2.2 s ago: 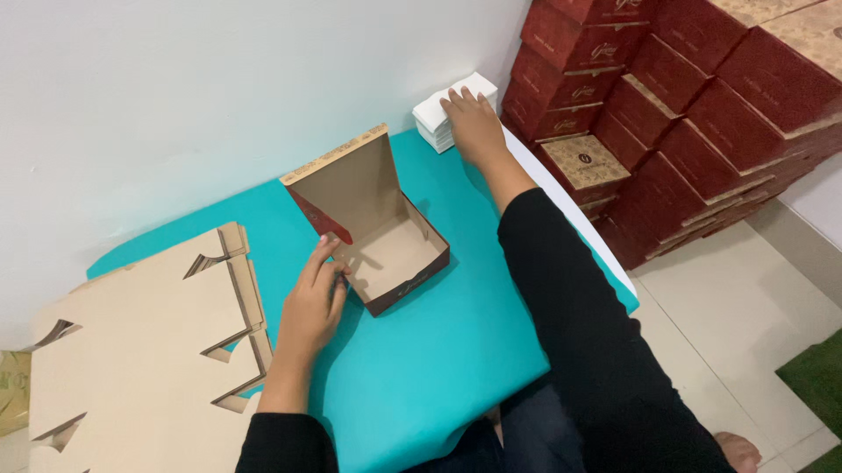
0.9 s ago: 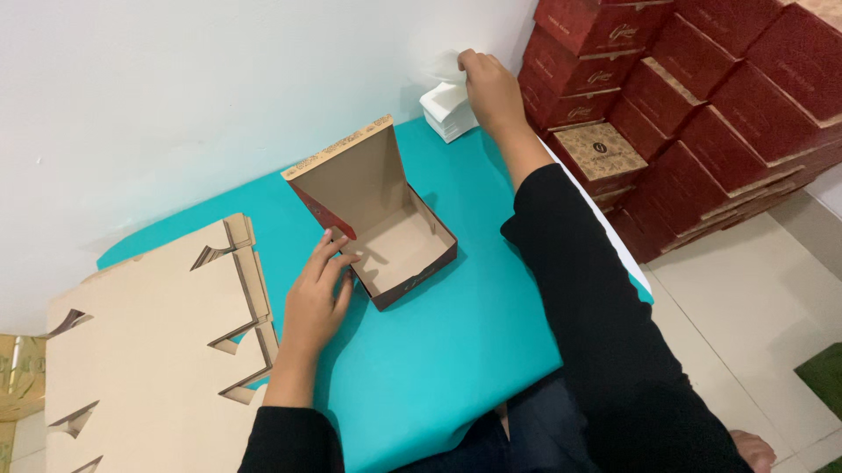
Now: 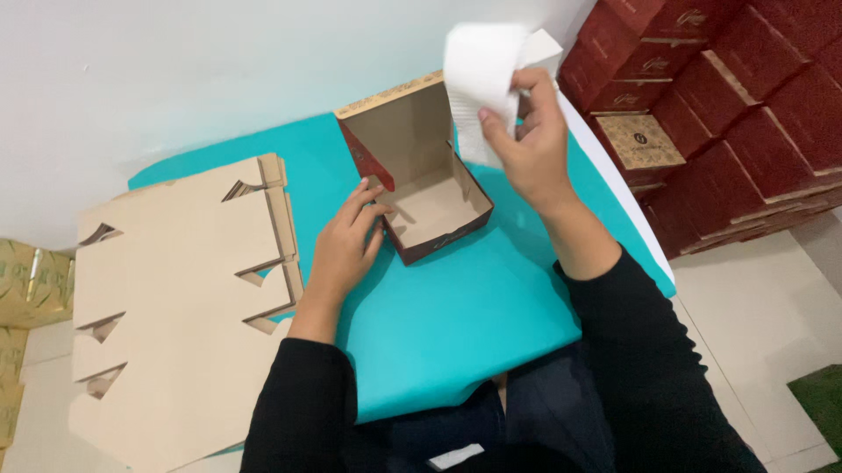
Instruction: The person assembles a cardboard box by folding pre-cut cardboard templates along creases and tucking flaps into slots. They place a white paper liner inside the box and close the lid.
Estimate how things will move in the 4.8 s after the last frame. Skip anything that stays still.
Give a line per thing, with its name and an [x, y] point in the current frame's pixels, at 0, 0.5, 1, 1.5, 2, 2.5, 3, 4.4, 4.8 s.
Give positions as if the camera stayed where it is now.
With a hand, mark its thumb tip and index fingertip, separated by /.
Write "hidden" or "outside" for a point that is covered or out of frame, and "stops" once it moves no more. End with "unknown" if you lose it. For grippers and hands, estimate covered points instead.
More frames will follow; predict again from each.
white paper liner: [482, 87] [410, 216] [398, 219] [425, 214] stops
left hand: [376, 225]/[387, 214] [387, 225]/[380, 220] [385, 227]/[383, 219] [373, 208]/[361, 204] [380, 174]/[348, 143] [379, 177]/[348, 141] stops
right hand: [484, 110]/[502, 87] [432, 197]/[425, 199] [407, 197]/[407, 203] [458, 161]/[449, 159] [456, 135]/[450, 112] [458, 142]/[460, 121] [472, 152]/[467, 127] stops

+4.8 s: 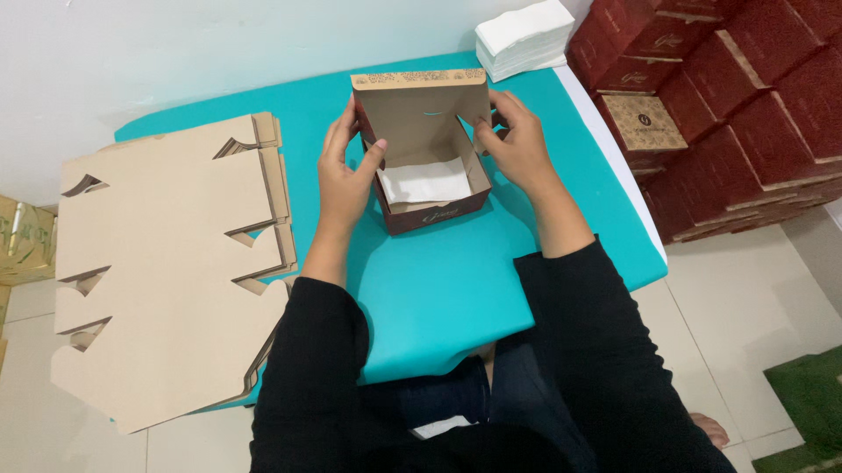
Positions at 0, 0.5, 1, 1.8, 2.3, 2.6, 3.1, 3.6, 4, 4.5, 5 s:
left hand: [383, 141]/[352, 99] [383, 146]/[354, 100] [380, 153]/[356, 105] [367, 196]/[374, 135] [401, 220]/[382, 148] [389, 207]/[388, 172] [386, 202]/[385, 167] [381, 193]/[372, 160] [382, 197]/[368, 163] [382, 201]/[362, 168] [385, 191]/[371, 167]
right hand: [480, 120]/[475, 96] [476, 130]/[476, 101] [471, 137]/[474, 103] [471, 180]/[476, 142] [484, 181]/[469, 142] [471, 188]/[459, 161] [470, 188]/[457, 162] [471, 187]/[459, 163] [470, 191]/[459, 162] [465, 187]/[457, 171] [468, 200]/[464, 163]

